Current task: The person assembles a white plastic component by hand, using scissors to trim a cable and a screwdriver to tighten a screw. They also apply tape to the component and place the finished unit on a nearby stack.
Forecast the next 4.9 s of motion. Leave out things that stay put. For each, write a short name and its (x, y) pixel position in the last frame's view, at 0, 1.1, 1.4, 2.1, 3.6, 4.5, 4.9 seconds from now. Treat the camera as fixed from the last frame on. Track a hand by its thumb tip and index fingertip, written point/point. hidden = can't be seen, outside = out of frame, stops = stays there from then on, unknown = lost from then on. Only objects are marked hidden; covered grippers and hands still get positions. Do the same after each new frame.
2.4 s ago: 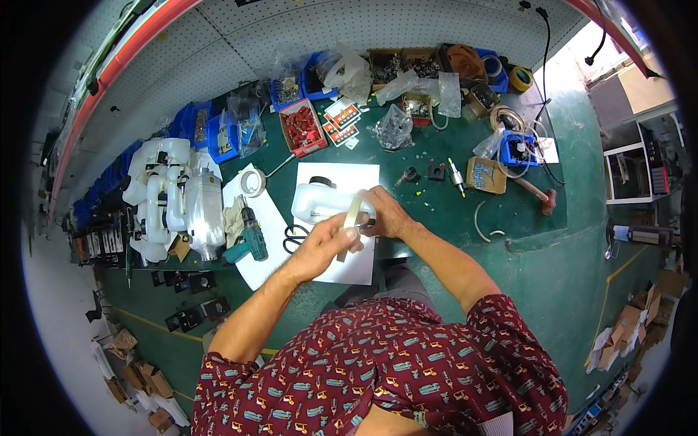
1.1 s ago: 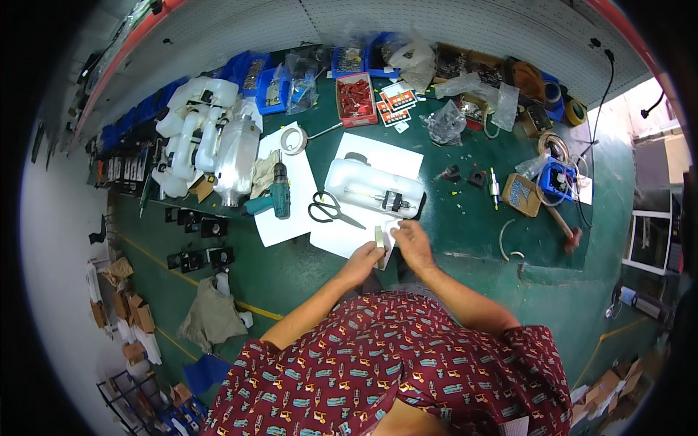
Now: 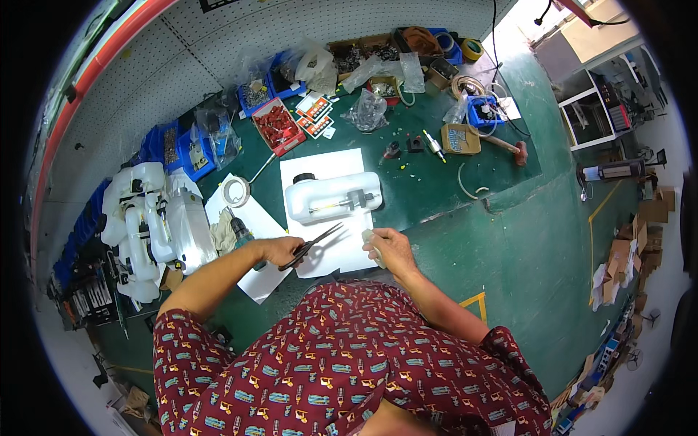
roll of cream tape: (371, 242) (429, 189) (431, 183) stops
black scissors: (310, 244) (345, 231) (338, 237) (350, 210) stops
white plastic tank with fitted pump: (334, 197) (334, 197) (334, 197) (343, 188) (355, 175) stops
clear flexible tube: hidden hidden hidden hidden (442, 182) (434, 219) (432, 216)
left hand: (300, 268)/(303, 257) (328, 241)/(324, 241) (319, 244)/(316, 238) (341, 218)/(344, 195) (444, 198)/(441, 201) (418, 163)/(415, 144) (415, 166)/(415, 144)
right hand: (370, 236)/(370, 233) (417, 196)/(424, 185) (406, 189)/(413, 177) (362, 210)/(359, 194) (447, 161)/(438, 161) (441, 156)/(433, 158) (441, 151)/(432, 153)

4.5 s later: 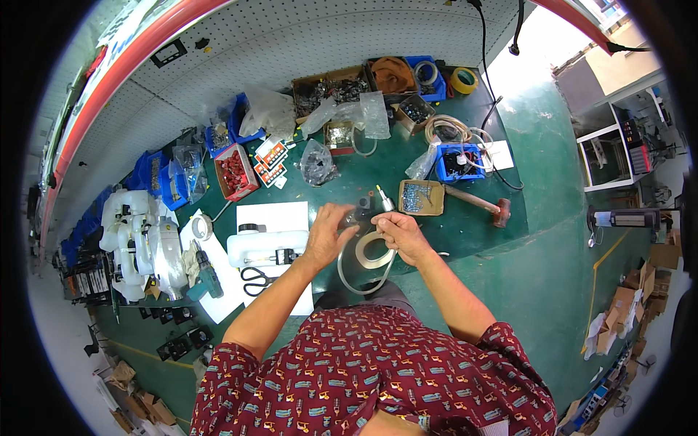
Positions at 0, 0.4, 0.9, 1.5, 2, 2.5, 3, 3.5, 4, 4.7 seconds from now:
clear flexible tube: (358, 290) (354, 288) (352, 287) (353, 287) (353, 290) (355, 308) (325, 299) (322, 289) stops
left hand: (352, 228)/(350, 208) (347, 232)/(347, 210) (336, 226)/(343, 206) (334, 229)/(341, 209) (334, 226)/(339, 208) (325, 215)/(323, 194) (301, 265)/(296, 228) (301, 261)/(298, 227) stops
right hand: (380, 222)/(373, 222) (377, 219)/(370, 219) (372, 220)/(364, 221) (369, 222)/(363, 225) (372, 224)/(367, 225) (365, 249)/(360, 252) (317, 254)/(316, 256) (318, 254)/(316, 253) (318, 254)/(315, 255) (313, 260)/(312, 257)

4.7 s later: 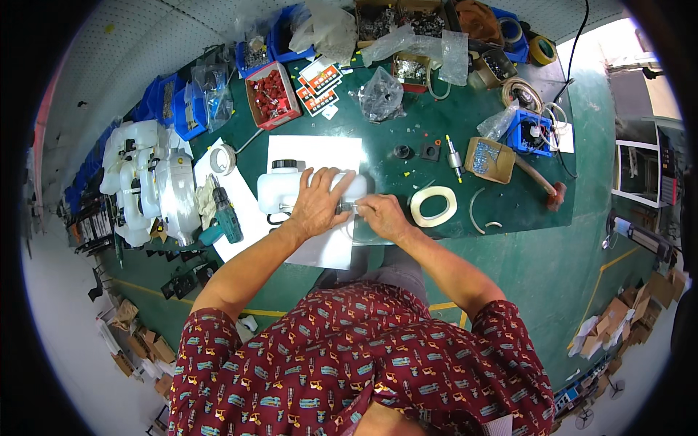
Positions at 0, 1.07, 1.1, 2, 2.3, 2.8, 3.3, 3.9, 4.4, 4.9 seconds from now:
white plastic tank with fitted pump: (310, 192) (309, 190) (308, 190) (292, 235) (271, 249) (245, 301) (226, 326) (203, 324) (124, 252) (118, 218)
clear flexible tube: (365, 242) (359, 241) (359, 241) (395, 216) (303, 116) (229, 205) (172, 278) (167, 292) hidden hidden
left hand: (347, 214)/(351, 175) (347, 213)/(350, 173) (346, 213)/(350, 173) (305, 214)/(312, 161) (256, 228)/(250, 188) (242, 291)/(214, 270) (246, 340)/(231, 318) (221, 329)/(219, 317) (130, 256)/(138, 249) (119, 224)/(126, 212)
right hand: (359, 210)/(357, 206) (362, 209)/(365, 208) (362, 209)/(365, 208) (375, 156)/(374, 138) (340, 155)/(324, 158) (264, 274)/(259, 241) (221, 293)/(226, 289) (205, 314)/(208, 296) (178, 257)/(182, 255) (189, 243)/(195, 242)

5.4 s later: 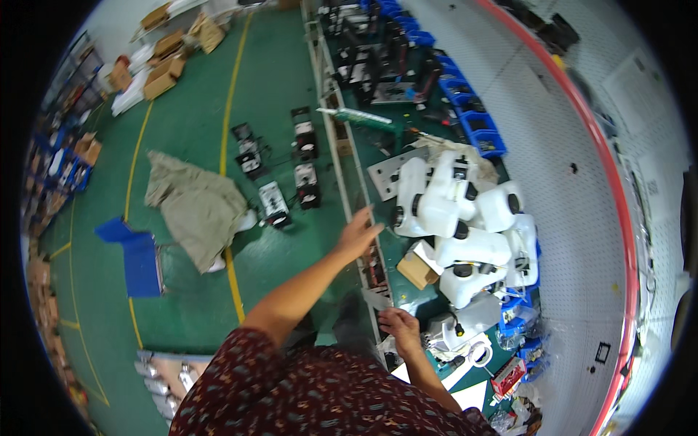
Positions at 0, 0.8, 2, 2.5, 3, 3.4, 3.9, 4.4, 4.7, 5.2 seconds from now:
white plastic tank with black cap: hidden (216, 263) (216, 263) (219, 263) (222, 278) (219, 263) (213, 240) (351, 381) (433, 406) (484, 356)
white plastic tank with black cap: hidden (246, 225) (246, 225) (248, 234) (251, 245) (265, 240) (275, 384) (283, 434) outside outside
left hand: (379, 229)/(369, 209) (225, 325)/(223, 322) (239, 263)/(236, 260) (223, 272)/(218, 264) (222, 282)/(221, 274) (213, 277)/(216, 269) (202, 244)/(213, 229) (325, 376)/(353, 369) (422, 412)/(445, 403) (465, 381)/(482, 368)
right hand: (390, 313)/(386, 310) (336, 304)/(338, 307) (216, 195)/(218, 192) (255, 238)/(248, 225) (256, 250)/(257, 234) (268, 263)/(287, 235) (263, 380)/(287, 401) (279, 430)/(279, 432) outside outside

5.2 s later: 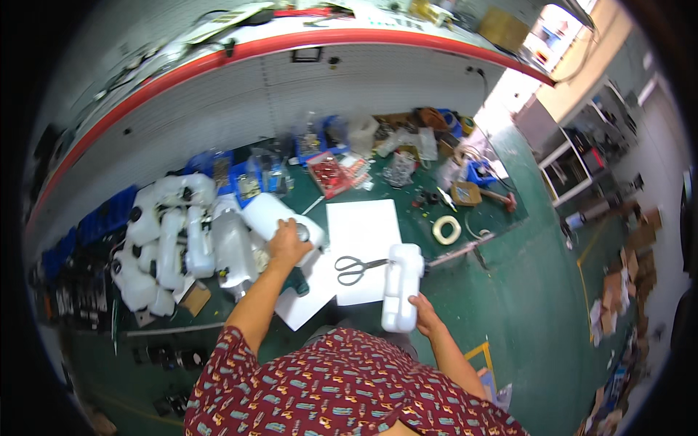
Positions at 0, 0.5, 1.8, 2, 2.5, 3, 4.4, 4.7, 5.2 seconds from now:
white plastic tank with black cap: (401, 287) (383, 244) (382, 224) stops
small metal cylindrical pump: (447, 174) (447, 174) (447, 174) (458, 177) (450, 179) (429, 177) (381, 243) (387, 243) (394, 260)
small clear plastic bag: (447, 172) (447, 172) (447, 172) (458, 175) (450, 177) (423, 171) (380, 244) (390, 245) (403, 263)
left hand: (308, 244)/(295, 225) (313, 233)/(297, 208) (343, 257)/(323, 244) (343, 274)/(326, 260) (347, 293)/(331, 280) (380, 222)/(367, 212) (388, 251)/(378, 237) (393, 248)/(385, 245) (400, 270)/(390, 262)
right hand: (409, 298)/(404, 289) (396, 253)/(383, 247) (437, 182)/(439, 175) (450, 182)/(457, 176) (448, 185)/(454, 179) (438, 185)/(439, 176) (390, 232)/(379, 237) (398, 237)/(392, 244) (408, 257)/(408, 264)

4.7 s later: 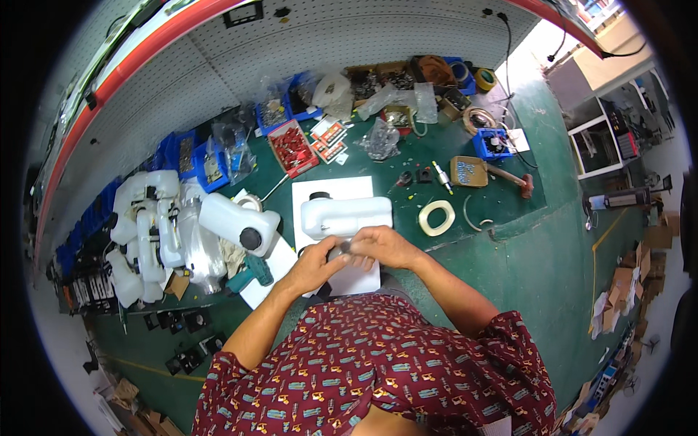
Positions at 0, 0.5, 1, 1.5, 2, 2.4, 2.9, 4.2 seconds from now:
small metal cylindrical pump: (345, 249) (347, 276) (328, 214) (336, 206) (294, 187) (327, 206) (363, 206) (390, 229)
small clear plastic bag: (347, 252) (356, 282) hidden hidden hidden hidden hidden hidden
black rubber pump mount: (424, 175) (424, 175) (424, 175) (424, 175) (424, 175) (421, 177) (387, 207) (402, 213)
left hand: (348, 260)/(344, 249) (347, 293)/(339, 280) (313, 188)/(322, 197) (324, 186)/(326, 195) (276, 177)/(288, 173) (316, 199)/(312, 204) (358, 207)/(353, 203) (386, 243)/(373, 248)
right hand: (355, 246)/(351, 251) (358, 279)/(363, 280) (337, 232)/(336, 247) (346, 221)/(349, 243) (439, 223)/(444, 210) (421, 187)/(420, 170) (388, 219)/(383, 193) (420, 194)/(397, 191)

